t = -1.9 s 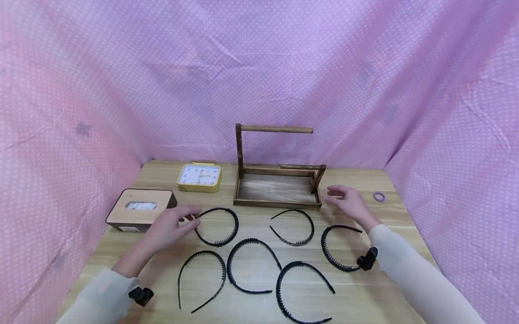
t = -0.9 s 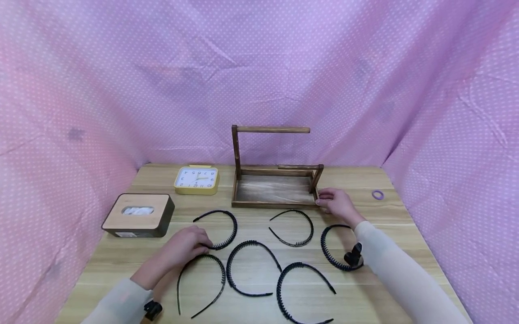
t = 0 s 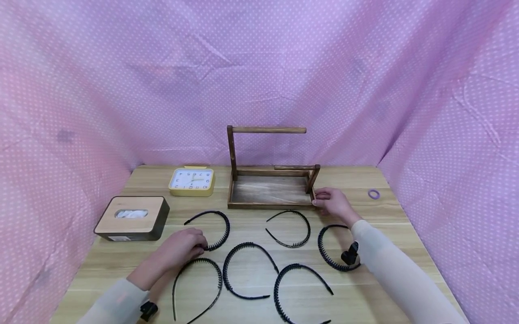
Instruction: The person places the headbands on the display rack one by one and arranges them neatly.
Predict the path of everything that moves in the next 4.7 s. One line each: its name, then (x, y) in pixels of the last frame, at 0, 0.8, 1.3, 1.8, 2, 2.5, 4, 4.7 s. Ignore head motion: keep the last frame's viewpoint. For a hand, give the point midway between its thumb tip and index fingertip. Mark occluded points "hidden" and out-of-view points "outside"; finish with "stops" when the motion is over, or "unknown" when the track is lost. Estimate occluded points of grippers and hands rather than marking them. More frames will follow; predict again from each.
black toothed headband: (209, 230) (206, 225) (210, 208) (239, 180) (250, 174) (281, 167) (308, 175) (306, 177)
left hand: (201, 253) (204, 248) (205, 232) (232, 202) (247, 193) (280, 182) (309, 184) (259, 199)

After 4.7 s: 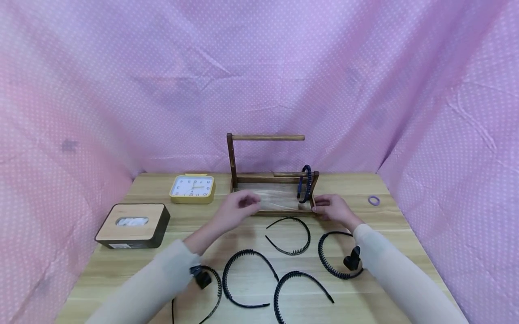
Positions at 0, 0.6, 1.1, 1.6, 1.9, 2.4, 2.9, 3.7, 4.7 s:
thin brownish toothed headband: (200, 295) (200, 295) (200, 295) (197, 289) (193, 290) (192, 284) (190, 273) (194, 236) (254, 177)
left hand: (258, 205) (180, 258) (182, 278) (184, 280) (181, 280) (170, 274) (164, 275) (172, 252) (250, 188)

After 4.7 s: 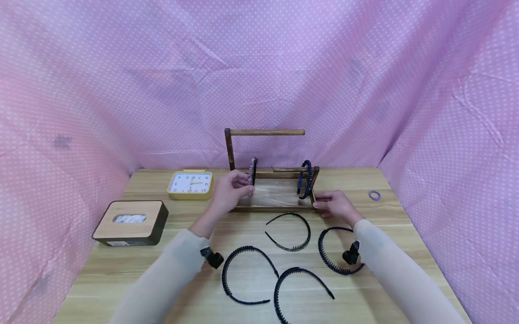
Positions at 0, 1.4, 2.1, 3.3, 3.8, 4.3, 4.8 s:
thin brownish toothed headband: (253, 174) (301, 176) (303, 181) stops
black toothed headband: (249, 274) (249, 274) (249, 274) (249, 274) (248, 277) (244, 276) (240, 282)
left hand: (249, 184) (302, 184) (275, 191) (219, 289) (223, 287) (220, 280) (216, 276)

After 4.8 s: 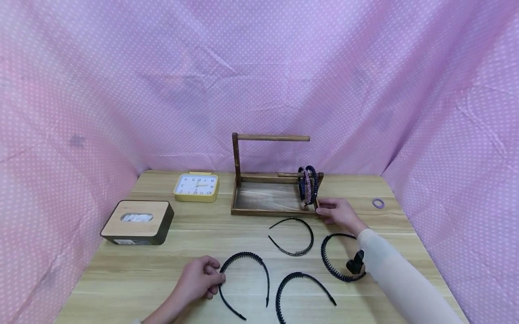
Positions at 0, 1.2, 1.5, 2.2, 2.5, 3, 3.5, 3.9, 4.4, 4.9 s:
black toothed headband: (244, 282) (224, 269) (228, 254) (248, 185) (267, 182) (288, 180) (298, 183) stops
left hand: (219, 277) (206, 264) (212, 259) (243, 201) (266, 189) (289, 186) (299, 188) (300, 188) (300, 188) (284, 187)

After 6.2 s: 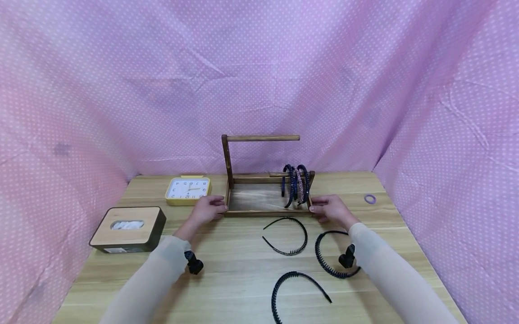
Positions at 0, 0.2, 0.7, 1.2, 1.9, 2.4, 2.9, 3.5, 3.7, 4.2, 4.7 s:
black toothed headband: (337, 254) (337, 254) (337, 254) (337, 254) (337, 254) (339, 254) (339, 254) (334, 234) (334, 221) (338, 178) (323, 142)
right hand: (310, 205) (309, 205) (315, 204) (340, 234) (337, 272) (334, 279) (333, 280) (340, 255) (344, 240) (349, 193) (328, 153)

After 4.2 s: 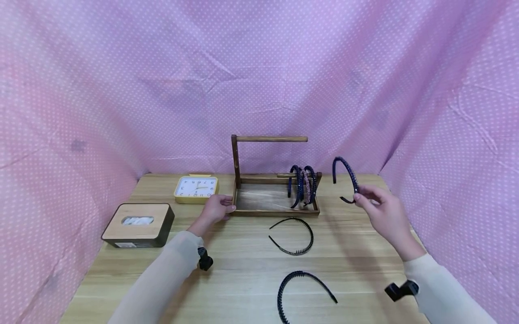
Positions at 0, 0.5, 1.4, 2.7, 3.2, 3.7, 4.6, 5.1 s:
black toothed headband: (345, 179) (331, 144) (274, 139) (243, 148) stops
right hand: (356, 194) (336, 154) (275, 144) (239, 152) (241, 151) (249, 153) (306, 212) (310, 249)

